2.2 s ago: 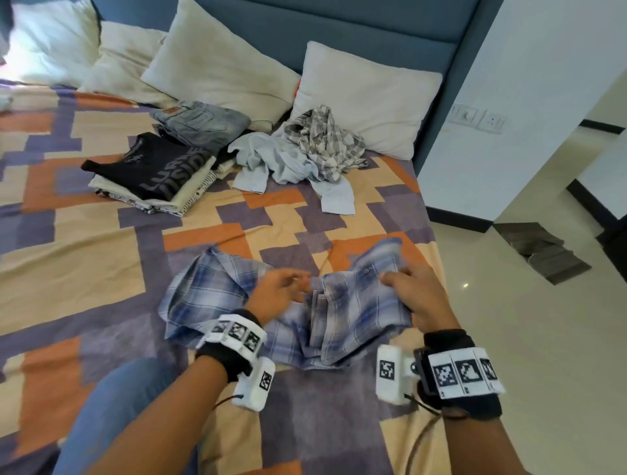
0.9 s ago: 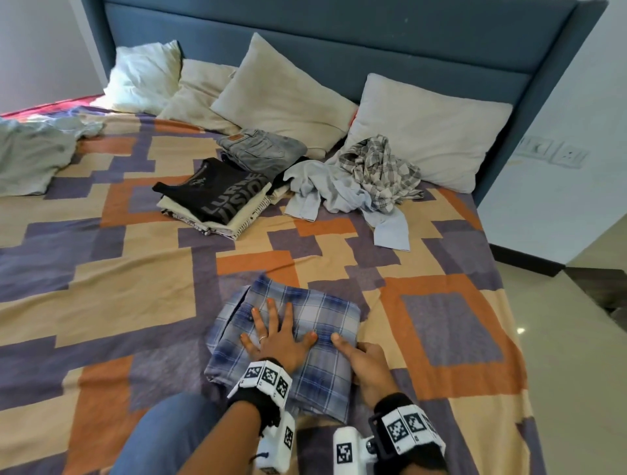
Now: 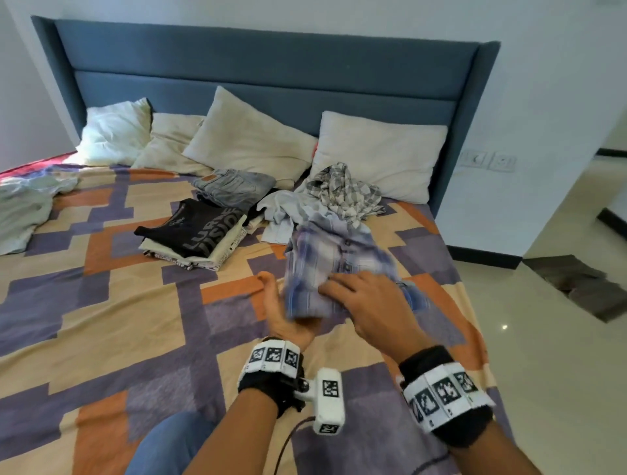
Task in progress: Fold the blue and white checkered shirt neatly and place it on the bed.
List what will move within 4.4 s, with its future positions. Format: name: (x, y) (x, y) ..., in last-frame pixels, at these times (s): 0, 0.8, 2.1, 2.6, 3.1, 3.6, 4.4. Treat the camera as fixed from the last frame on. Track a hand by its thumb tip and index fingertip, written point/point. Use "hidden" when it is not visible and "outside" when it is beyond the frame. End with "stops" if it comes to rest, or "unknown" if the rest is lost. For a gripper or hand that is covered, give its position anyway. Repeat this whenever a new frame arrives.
blue and white checkered shirt: (343, 269) (354, 358) (357, 382) (350, 395) (360, 379) (229, 302) (146, 303)
left hand: (273, 266)/(318, 269) (337, 393)/(323, 388) (301, 330)/(293, 345) (308, 319)/(301, 331) (335, 342)/(328, 356) (183, 285)/(193, 287) (167, 287)/(118, 304)
right hand: (346, 301)/(321, 287) (400, 377)/(407, 382) (417, 335)/(426, 360) (396, 327)/(397, 338) (387, 364)/(393, 366) (243, 276)/(247, 271) (271, 285)/(266, 284)

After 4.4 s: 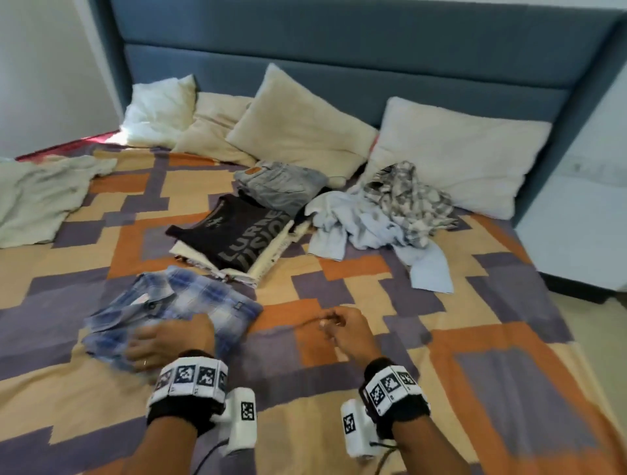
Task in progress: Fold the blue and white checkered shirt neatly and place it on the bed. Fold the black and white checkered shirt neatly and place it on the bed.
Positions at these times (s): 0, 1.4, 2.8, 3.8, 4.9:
blue and white checkered shirt: (174, 313) (87, 433) stops
black and white checkered shirt: (409, 201) (451, 227) (575, 428) (469, 415) outside
left hand: (197, 317)/(138, 334) (418, 336)/(372, 284) outside/(604, 310) (330, 170)/(350, 182) (426, 361)/(362, 281)
right hand: (324, 323)/(319, 323) (461, 252)/(468, 244) outside outside (534, 451)/outside

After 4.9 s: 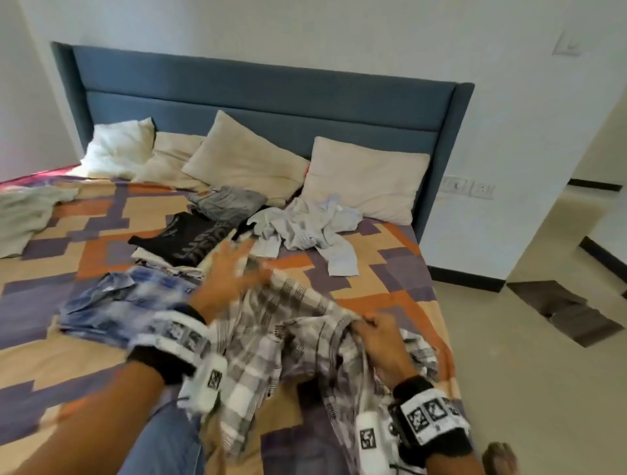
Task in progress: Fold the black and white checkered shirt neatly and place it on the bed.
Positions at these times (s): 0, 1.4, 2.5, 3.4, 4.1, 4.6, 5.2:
black and white checkered shirt: (304, 343) (336, 336) (374, 278) (361, 311) (347, 325) (327, 317) (300, 331)
left hand: (276, 265)/(257, 241) (257, 270)/(247, 265) (311, 139)/(316, 158) (321, 203)/(325, 216) (372, 182)/(350, 196) (336, 151)/(325, 174) (328, 181)/(326, 174)
right hand: (350, 323)/(356, 343) (452, 290)/(451, 284) (493, 104)/(465, 156) (429, 210)/(432, 212) (352, 279)/(370, 234) (377, 236)/(375, 230) (345, 290)/(335, 300)

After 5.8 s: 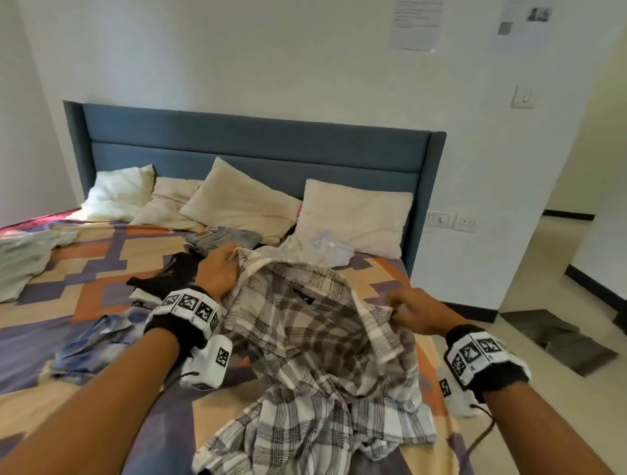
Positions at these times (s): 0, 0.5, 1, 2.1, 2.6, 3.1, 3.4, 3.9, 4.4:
black and white checkered shirt: (318, 367) (324, 320) (324, 316) (328, 341) (328, 366) (325, 357) (329, 367) (322, 405) (321, 407)
left hand: (236, 256)/(247, 251) (237, 234)/(240, 231) (263, 256)/(274, 263) (275, 265)/(257, 263) (311, 318)/(297, 310) (320, 281)/(316, 285) (313, 327)/(315, 325) (338, 464)/(313, 442) outside
right hand: (391, 314)/(391, 315) (384, 265)/(379, 260) (403, 284)/(398, 292) (385, 283)/(386, 281) (349, 313)/(355, 314) (343, 282)/(342, 281) (348, 337)/(345, 331) (337, 471)/(362, 462) (335, 447)/(333, 467)

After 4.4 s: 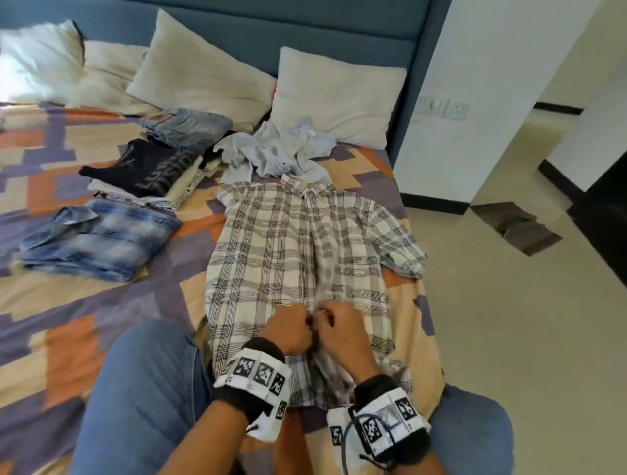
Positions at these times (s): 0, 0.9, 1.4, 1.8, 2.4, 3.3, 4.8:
black and white checkered shirt: (304, 279) (306, 300) (297, 310) (288, 309) (301, 305) (306, 268) (303, 252)
left hand: (308, 330)/(306, 331) (239, 282)/(238, 290) (200, 314)/(169, 314) (162, 297)/(115, 309) (298, 279)/(283, 275) (292, 205)/(295, 201) (312, 200)/(299, 205)
right hand: (317, 307)/(316, 321) (429, 393)/(437, 405) (398, 374)/(406, 366) (409, 387)/(425, 382) (320, 266)/(331, 273) (325, 214)/(325, 215) (310, 200)/(311, 201)

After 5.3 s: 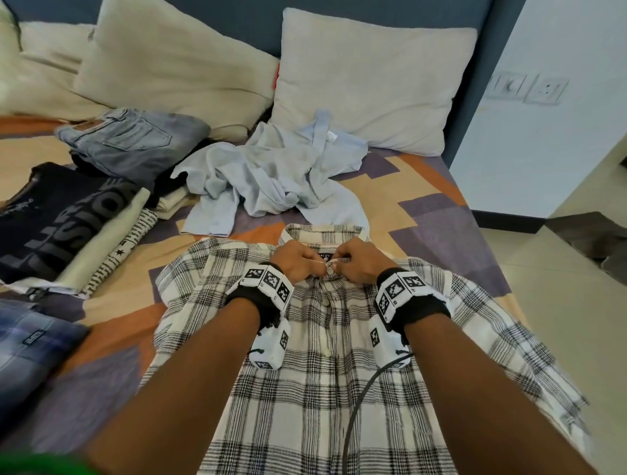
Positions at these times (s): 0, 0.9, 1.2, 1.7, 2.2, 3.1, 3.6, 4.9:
black and white checkered shirt: (323, 367) (337, 374) (330, 379) (328, 384) (332, 382) (324, 400) (328, 409) (329, 407)
left hand: (325, 272)/(326, 271) (325, 293)/(314, 296) (323, 295)/(318, 312) (328, 299)/(323, 316) (333, 300)/(323, 311) (328, 334)/(317, 364) (321, 353)/(311, 373) (325, 343)/(326, 363)
right hand: (335, 263)/(337, 266) (341, 303)/(347, 318) (337, 300)/(338, 309) (338, 300)/(337, 312) (331, 315)/(334, 314) (344, 347)/(339, 356) (339, 349)/(342, 363) (332, 363)/(336, 364)

